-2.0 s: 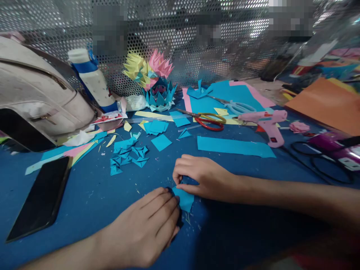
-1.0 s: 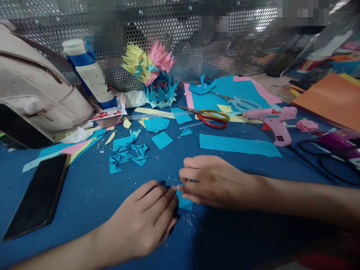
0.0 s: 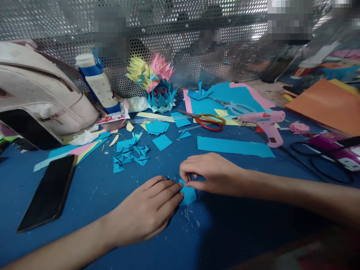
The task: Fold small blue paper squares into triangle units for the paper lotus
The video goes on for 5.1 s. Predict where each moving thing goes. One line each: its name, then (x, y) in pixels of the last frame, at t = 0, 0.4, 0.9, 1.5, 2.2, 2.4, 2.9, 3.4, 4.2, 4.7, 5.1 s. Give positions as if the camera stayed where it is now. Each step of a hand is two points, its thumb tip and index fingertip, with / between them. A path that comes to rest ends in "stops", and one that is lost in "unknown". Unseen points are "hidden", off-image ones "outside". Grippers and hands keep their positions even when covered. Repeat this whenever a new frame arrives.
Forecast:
small blue paper square: (188, 194) (188, 190) (187, 189) (188, 191) (188, 190) (188, 190) (188, 192) (187, 192) (188, 193) (188, 185) (188, 183)
left hand: (173, 210)/(184, 195) (174, 206)/(185, 188) (176, 211)/(183, 188) (178, 216)/(183, 189) (186, 240)/(182, 190) (186, 233)/(183, 190) (184, 228)/(182, 189) (184, 227)/(183, 190) (184, 224)/(184, 191) (183, 225)/(186, 188) (182, 224)/(185, 185)
right hand: (190, 182)/(187, 184) (187, 176)/(185, 179) (185, 175)/(188, 177) (191, 173)/(188, 177) (193, 183)/(202, 182) (185, 176)/(188, 175) (183, 179)/(190, 181) (194, 181)/(193, 184) (197, 187)/(194, 188) (192, 176)/(188, 173) (188, 171)/(187, 173)

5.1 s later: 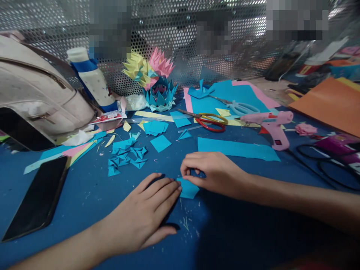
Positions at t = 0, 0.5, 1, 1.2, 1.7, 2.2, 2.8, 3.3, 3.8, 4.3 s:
left hand: (180, 234)/(184, 192) (181, 232)/(183, 190) (180, 230)/(182, 190) (180, 230)/(182, 189) (181, 234)/(183, 190) (180, 228)/(184, 190) (178, 225)/(183, 190) (179, 227)/(183, 189) stops
right hand: (187, 175)/(186, 177) (184, 178)/(183, 182) (182, 181)/(185, 185) (182, 182)/(185, 185) (196, 182)/(194, 188) (188, 179)/(190, 180) (188, 172)/(188, 176) (187, 178)/(190, 178) (187, 176)/(194, 180) (184, 174)/(190, 176)

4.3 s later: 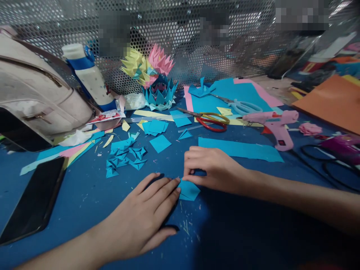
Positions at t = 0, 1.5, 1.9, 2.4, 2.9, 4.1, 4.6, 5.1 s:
small blue paper square: (188, 191) (188, 199) (187, 190) (187, 192) (188, 191) (187, 193) (188, 196) (179, 190)
left hand: (179, 233)/(184, 193) (177, 233)/(181, 204) (178, 234)/(183, 202) (180, 235)/(182, 196) (180, 233)/(184, 196) (177, 228)/(185, 192) (171, 209)/(182, 195) (172, 204)/(176, 200)
right hand: (184, 176)/(190, 178) (186, 187)/(190, 189) (187, 179)/(187, 181) (186, 187)/(193, 186) (193, 186)/(205, 188) (193, 200)/(186, 191) (189, 192)/(190, 191) (183, 186)/(185, 188)

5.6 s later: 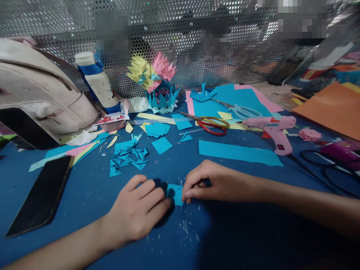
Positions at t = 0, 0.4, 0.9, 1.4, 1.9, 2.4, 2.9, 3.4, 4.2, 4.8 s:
small blue paper square: (175, 194) (179, 195) (179, 195) (178, 198) (177, 199) (173, 196) (173, 197) (169, 193) stops
left hand: (168, 200)/(170, 200) (167, 199)/(169, 199) (168, 199)/(175, 197) (167, 194)/(173, 197) (170, 191)/(165, 194) (165, 182)/(169, 187) (164, 184)/(166, 187) (166, 179)/(167, 183) (163, 178)/(166, 183) (160, 184)/(164, 185)
right hand: (185, 196)/(185, 204) (184, 181)/(180, 184) (184, 194)/(185, 195) (183, 200)/(179, 197) (181, 200)/(182, 195) (182, 200)/(178, 199) (182, 200)/(179, 197) (182, 201)/(176, 194) (185, 195)/(172, 190) (184, 196)/(171, 190)

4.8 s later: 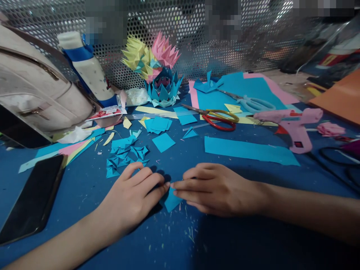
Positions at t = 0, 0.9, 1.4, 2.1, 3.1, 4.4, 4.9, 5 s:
left hand: (162, 189)/(167, 188) (157, 188)/(167, 189) (149, 187)/(164, 190) (154, 191)/(167, 191) (155, 196)/(171, 193) (159, 203)/(173, 196) (157, 209)/(174, 201) (157, 209)/(174, 201)
right hand: (191, 203)/(175, 195) (191, 203)/(177, 195) (185, 198)/(174, 195) (189, 198)/(175, 193) (183, 202)/(169, 188) (189, 206)/(179, 197) (174, 192)/(174, 192) (173, 197)/(172, 192)

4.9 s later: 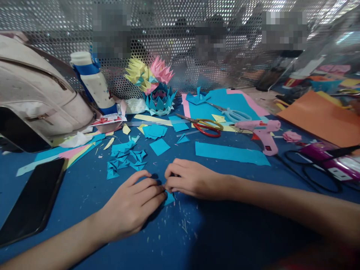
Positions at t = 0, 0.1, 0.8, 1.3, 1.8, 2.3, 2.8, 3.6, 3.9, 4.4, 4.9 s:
small blue paper square: (169, 197) (169, 197) (167, 198) (168, 194) (167, 186) (164, 190) (163, 183) (165, 181) stops
left hand: (156, 201)/(169, 195) (155, 201)/(170, 195) (153, 200)/(167, 191) (163, 205)/(166, 202) (159, 194)/(162, 189) (153, 198)/(161, 193) (147, 185)/(159, 182) (148, 185)/(159, 186) (147, 186)/(161, 188) (148, 193)/(162, 190) (150, 186)/(164, 186)
right hand: (169, 189)/(170, 189) (168, 193)/(167, 189) (176, 198)/(174, 193) (177, 191)/(167, 187) (179, 183)/(171, 185) (165, 181)/(166, 178) (167, 172)/(168, 174) (169, 171)/(170, 174) stops

